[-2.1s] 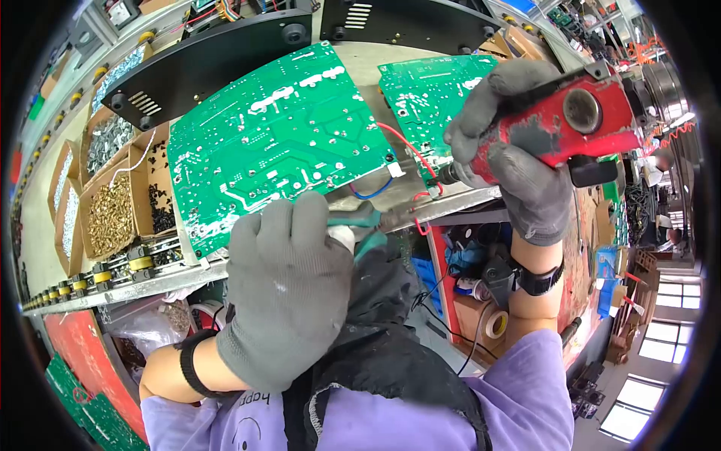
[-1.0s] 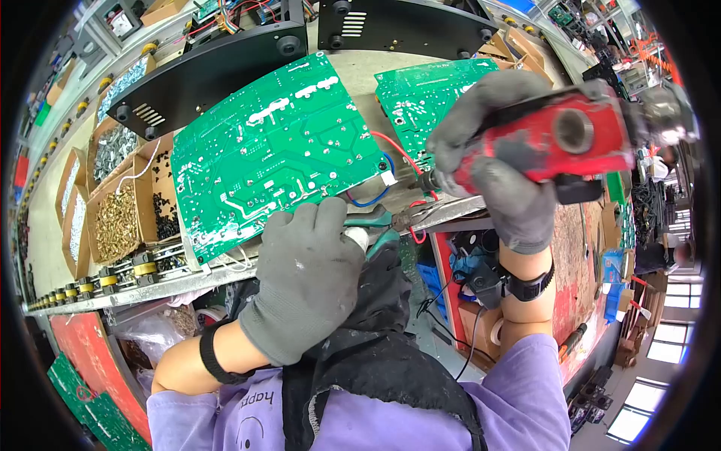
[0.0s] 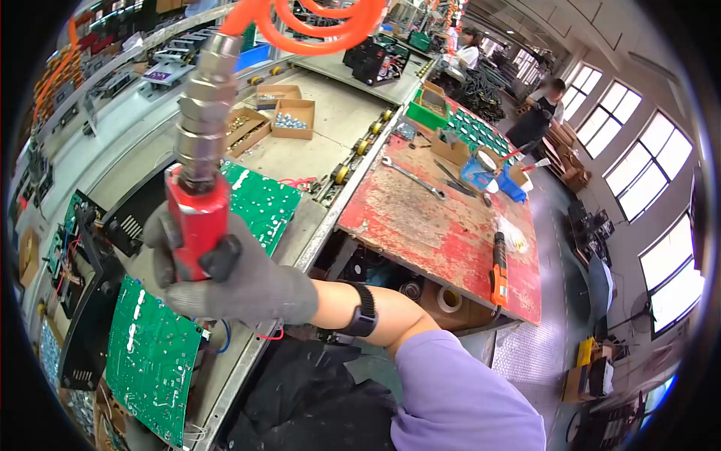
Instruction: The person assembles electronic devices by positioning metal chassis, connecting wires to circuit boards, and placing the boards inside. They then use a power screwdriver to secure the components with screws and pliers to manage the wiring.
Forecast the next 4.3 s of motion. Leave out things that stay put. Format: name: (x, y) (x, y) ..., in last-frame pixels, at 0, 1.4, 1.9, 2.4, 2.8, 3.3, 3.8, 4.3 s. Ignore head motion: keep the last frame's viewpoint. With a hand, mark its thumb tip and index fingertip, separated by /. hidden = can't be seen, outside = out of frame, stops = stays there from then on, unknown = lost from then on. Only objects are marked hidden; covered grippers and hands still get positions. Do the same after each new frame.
red power screwdriver: (199, 214) (103, 410) hidden outside outside (187, 285) (155, 317) (208, 298)
left hand: (147, 415)/(138, 399) (101, 386)/(110, 368) stops
right hand: (176, 303)/(155, 231) (119, 433)/(69, 350) unknown

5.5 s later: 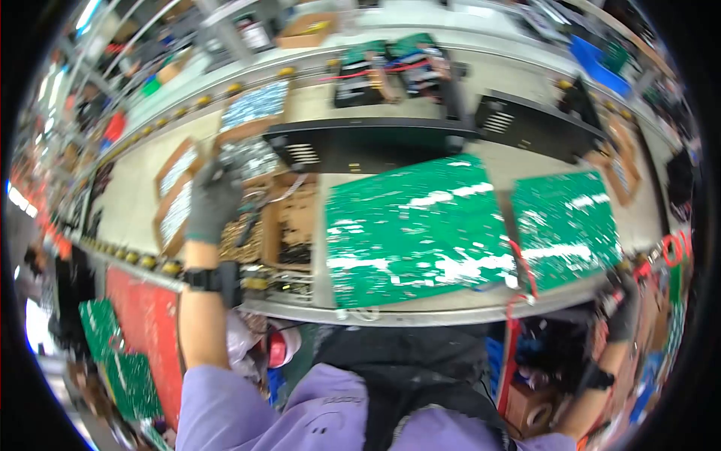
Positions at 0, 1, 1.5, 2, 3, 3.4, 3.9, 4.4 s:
red power screwdriver: (620, 291) (645, 286) (680, 267) (666, 245) (662, 239) (661, 236) (661, 236) (661, 229)
large green circuit board: (566, 228) (566, 228) (566, 228) (566, 228) (547, 234) (550, 234) (545, 232) (539, 231)
left hand: (234, 176)/(238, 165) (551, 352)/(549, 335) (584, 305)/(586, 294) (589, 281)/(593, 273) (590, 273)/(596, 274) (598, 266)/(605, 275) (595, 272)/(600, 279) (599, 269)/(601, 283)
right hand: (628, 275)/(618, 267) (649, 283)/(642, 261) (685, 261)/(684, 224) (646, 241)/(654, 203) (643, 244)/(649, 193) (642, 241)/(646, 193) (639, 238)/(645, 196) (641, 232)/(643, 195)

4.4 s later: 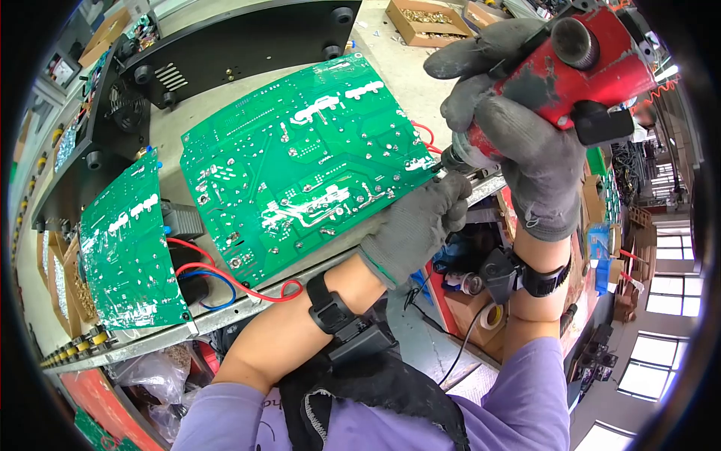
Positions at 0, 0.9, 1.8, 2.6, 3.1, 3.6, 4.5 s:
red power screwdriver: (546, 90) (553, 76) (543, 66) (524, 65) (582, 57) (595, 89) (588, 93)
green-handled pliers: hidden hidden hidden (83, 252) (30, 288) (391, 201) (394, 205)
left hand: (453, 177)/(463, 196) (448, 166)/(460, 165) (380, 360)/(424, 318) (88, 262)/(80, 265) (36, 320)/(31, 287) (341, 273)/(362, 224) (370, 231)/(360, 234)
right hand: (490, 105)/(479, 38) (487, 93)/(484, 36) (478, 98)/(471, 61) (487, 79)/(494, 26) (489, 82)/(499, 29) (521, 69)/(514, 35) (463, 122)/(473, 45)

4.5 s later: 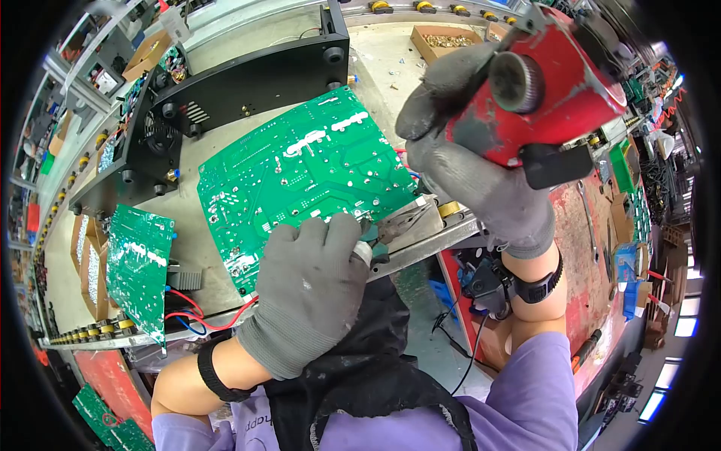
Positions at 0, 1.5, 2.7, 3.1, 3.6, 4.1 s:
red power screwdriver: (530, 101) hidden (573, 241) stops
green-handled pliers: (381, 233) (85, 260) hidden hidden hidden hidden
large green circuit board: (302, 180) (302, 180) (284, 117) hidden outside (304, 58)
black metal chassis: (254, 81) (254, 81) (254, 81) (262, 82) (334, 114) (364, 116)
left hand: (356, 256)/(346, 258) (93, 272)/(91, 278) (229, 75)/(224, 98) unknown
right hand: (423, 153)/(422, 72) (566, 202)/(583, 179) (433, 52)/(427, 38) outside (361, 15)/(374, 10) (387, 9)/(395, 6)

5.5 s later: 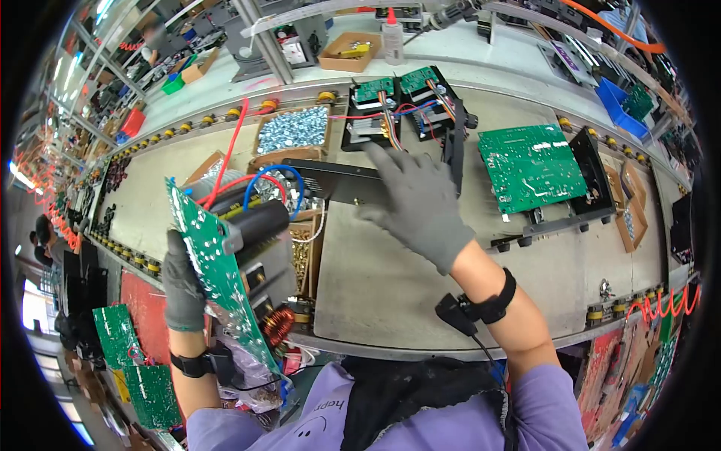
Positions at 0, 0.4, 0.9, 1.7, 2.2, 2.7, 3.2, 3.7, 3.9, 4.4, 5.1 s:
red power screwdriver: hidden hidden hidden hidden hidden hidden hidden hidden hidden (586, 369) (594, 349)
large green circuit board: (220, 271) (254, 171) (379, 195) (383, 178) (412, 203) (414, 212) (411, 211) (418, 208) stops
black metal chassis: (360, 183) (410, 260) (432, 255) (426, 260) (450, 261) (434, 258) (458, 267) (476, 254) stops
left hand: (172, 238)/(199, 227) (244, 89)/(225, 124) (377, 139)/(358, 158) (375, 116)/(355, 138) (410, 147)/(392, 168) (411, 157)/(388, 175) (406, 159)/(385, 169) (313, 242)/(312, 234) (350, 239)/(353, 218) (337, 248)/(339, 242) (324, 224)/(329, 221)
right hand: (370, 202)/(375, 144) (455, 255)/(430, 247) (468, 250)/(456, 228) (435, 252)/(445, 232) (458, 275)/(460, 253) (479, 208)/(480, 185) (476, 161)/(454, 150) (525, 297)/(523, 275) (499, 333)/(500, 311) (575, 381)/(598, 374) (582, 371)/(582, 362)

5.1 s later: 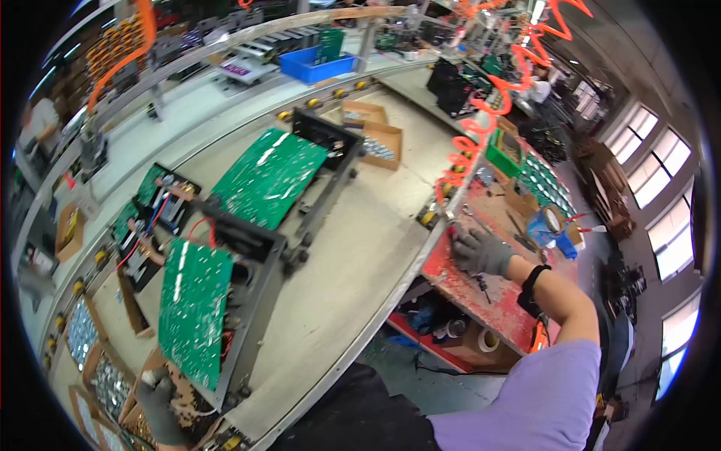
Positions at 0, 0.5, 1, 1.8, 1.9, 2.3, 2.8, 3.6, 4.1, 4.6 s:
red power screwdriver: (462, 239) (359, 352) (257, 419) (300, 362) (332, 327) (357, 300) (353, 286) (355, 281) (356, 277) (356, 274)
large green circuit board: (194, 310) (194, 310) (194, 310) (194, 310) (194, 310) (202, 307) (201, 293) (212, 300) stops
left hand: (164, 379)/(165, 373) (147, 389)/(152, 380) (157, 408)/(193, 407) (160, 316)/(161, 292) (147, 281)/(141, 264) (173, 244)/(193, 260) (168, 257)/(173, 245) (175, 266)/(182, 252) (177, 266)/(185, 246) (174, 261)/(180, 242)
right hand: (469, 263)/(460, 260) (366, 371)/(351, 340) (271, 443)/(248, 403) (305, 394)/(289, 352) (336, 354)/(324, 321) (353, 338)/(351, 296) (351, 321)/(348, 269) (354, 312)/(349, 262) (356, 304)/(349, 256) (356, 303)/(348, 253)

